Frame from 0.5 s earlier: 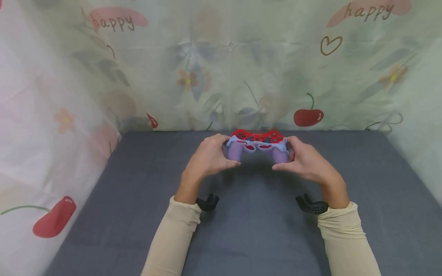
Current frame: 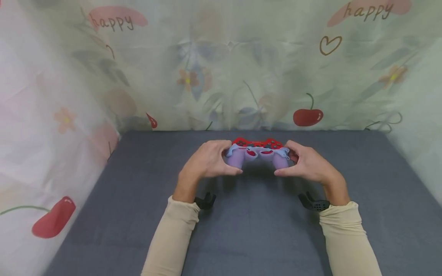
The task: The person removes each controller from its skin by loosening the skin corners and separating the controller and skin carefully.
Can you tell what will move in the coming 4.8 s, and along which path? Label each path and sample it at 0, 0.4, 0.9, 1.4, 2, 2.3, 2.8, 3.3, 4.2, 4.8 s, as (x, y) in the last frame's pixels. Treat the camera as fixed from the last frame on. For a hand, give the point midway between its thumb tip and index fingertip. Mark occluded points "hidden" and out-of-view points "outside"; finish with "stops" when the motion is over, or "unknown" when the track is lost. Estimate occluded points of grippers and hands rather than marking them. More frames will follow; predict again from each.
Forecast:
red game controller: (258, 146) (259, 149) (260, 147) (258, 137) (258, 145) (257, 147) (256, 151) (254, 154) (254, 140) (255, 145)
translucent light blue silicone controller skin: (258, 153) (260, 153) (260, 152) (258, 143) (258, 151) (258, 152) (256, 156) (255, 159) (255, 148) (255, 153)
left hand: (233, 163) (235, 165) (234, 164) (236, 146) (235, 160) (232, 160) (232, 163) (231, 167) (235, 149) (233, 162)
right hand: (279, 164) (284, 165) (283, 165) (275, 150) (276, 161) (279, 164) (278, 168) (275, 170) (271, 152) (276, 160)

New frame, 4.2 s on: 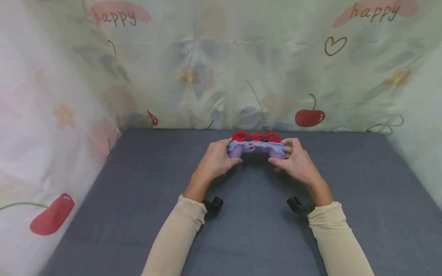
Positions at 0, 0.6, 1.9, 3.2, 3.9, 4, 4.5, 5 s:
red game controller: (256, 140) (258, 145) (259, 145) (261, 143) (259, 152) stops
translucent light blue silicone controller skin: (256, 148) (257, 153) (258, 151) (259, 150) (258, 158) stops
left hand: (236, 149) (235, 162) (233, 157) (239, 152) (235, 165) stops
right hand: (273, 152) (277, 160) (279, 162) stops

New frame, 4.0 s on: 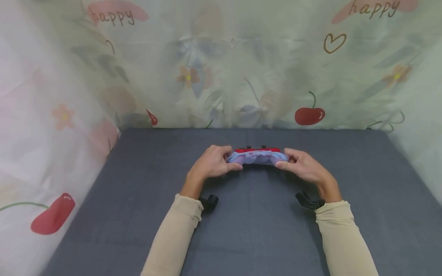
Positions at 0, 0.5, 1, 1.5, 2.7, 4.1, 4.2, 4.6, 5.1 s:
left hand: (234, 164) (234, 163) (236, 163) (240, 162) (238, 156) (239, 142) (239, 141) (242, 143) (237, 142)
right hand: (280, 164) (280, 165) (278, 163) (269, 168) (269, 163) (265, 164) (265, 165) (267, 153) (269, 158)

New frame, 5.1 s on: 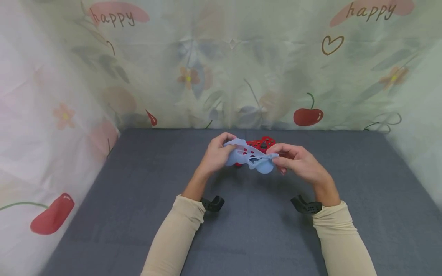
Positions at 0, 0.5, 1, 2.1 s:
translucent light blue silicone controller skin: (251, 155) (250, 159) (254, 161) (257, 181)
left hand: (236, 142) (238, 144) (246, 150) (241, 171)
right hand: (268, 158) (264, 163) (266, 157) (268, 171)

